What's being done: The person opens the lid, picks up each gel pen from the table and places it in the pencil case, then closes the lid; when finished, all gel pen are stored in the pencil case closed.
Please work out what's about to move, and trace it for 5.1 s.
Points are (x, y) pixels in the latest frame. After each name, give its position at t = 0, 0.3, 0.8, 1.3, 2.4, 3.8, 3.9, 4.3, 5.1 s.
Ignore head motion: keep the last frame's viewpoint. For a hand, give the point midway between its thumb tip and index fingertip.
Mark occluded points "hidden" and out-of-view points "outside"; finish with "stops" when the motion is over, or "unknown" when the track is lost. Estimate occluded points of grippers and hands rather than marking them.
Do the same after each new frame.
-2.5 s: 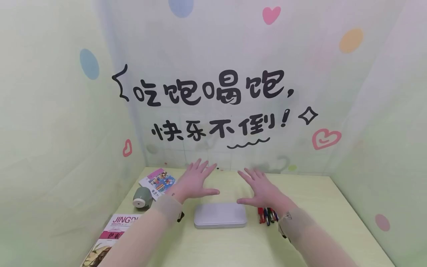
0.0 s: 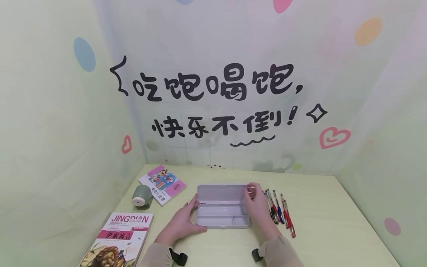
red gel pen: (289, 219) (289, 219) (289, 219) (289, 219) (289, 211) (221, 213) stops
right hand: (246, 189) (244, 186) (257, 194) (292, 214) (289, 210) (224, 216) (224, 216) (232, 212) (290, 210)

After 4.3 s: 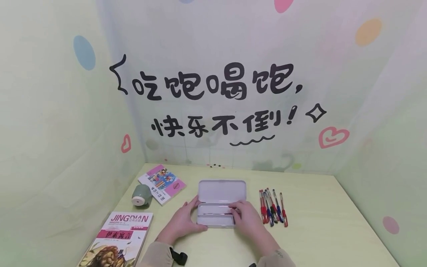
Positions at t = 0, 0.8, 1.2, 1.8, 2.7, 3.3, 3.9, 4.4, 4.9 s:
red gel pen: (284, 210) (284, 210) (284, 209) (287, 210) (257, 199) (224, 205) (220, 212) stops
right hand: (231, 211) (289, 209) (290, 213) (291, 217) (265, 205) (231, 209) (227, 213) (234, 209) (264, 205)

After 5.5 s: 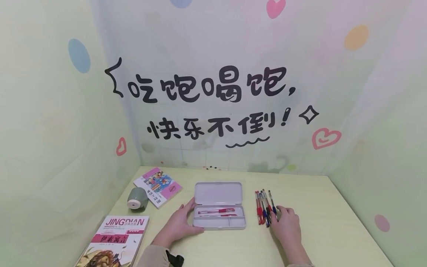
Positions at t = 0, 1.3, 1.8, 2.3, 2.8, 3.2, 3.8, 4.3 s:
blue gel pen: (274, 206) (273, 206) (265, 200) (241, 201) (221, 207) (217, 212) stops
right hand: (277, 211) (279, 215) (273, 208) (249, 207) (232, 211) (226, 214) (224, 216) (228, 213)

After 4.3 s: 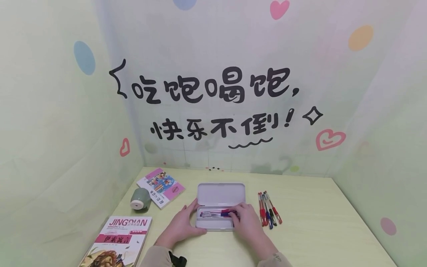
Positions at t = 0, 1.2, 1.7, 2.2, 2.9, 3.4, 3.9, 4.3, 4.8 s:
red gel pen: (274, 208) (273, 207) (272, 207) (272, 209) (272, 208) (270, 201) (253, 200) (235, 203) (223, 208)
right hand: (231, 214) (276, 213) (277, 214) (276, 216) (278, 217) (276, 211) (259, 207) (243, 210) (233, 215)

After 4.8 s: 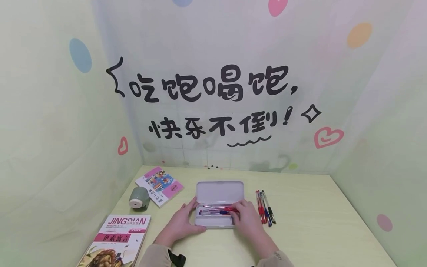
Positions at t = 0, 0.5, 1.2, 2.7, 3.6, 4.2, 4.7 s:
black gel pen: (269, 207) (269, 207) (269, 207) (269, 207) (273, 207) (252, 198) (226, 201)
right hand: (232, 213) (226, 215) (233, 211) (275, 214) (281, 216) (261, 205) (238, 205)

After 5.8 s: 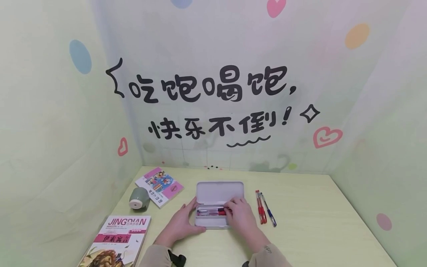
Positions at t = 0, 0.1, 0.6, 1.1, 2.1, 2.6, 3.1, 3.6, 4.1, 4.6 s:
blue gel pen: (268, 210) (268, 210) hidden hidden (268, 208) (268, 208) (257, 198) (230, 202) (218, 206) (217, 209)
right hand: (226, 211) (227, 210) (247, 206) (263, 207) (272, 215) (273, 214) (262, 205) (239, 208) (228, 211) (224, 212)

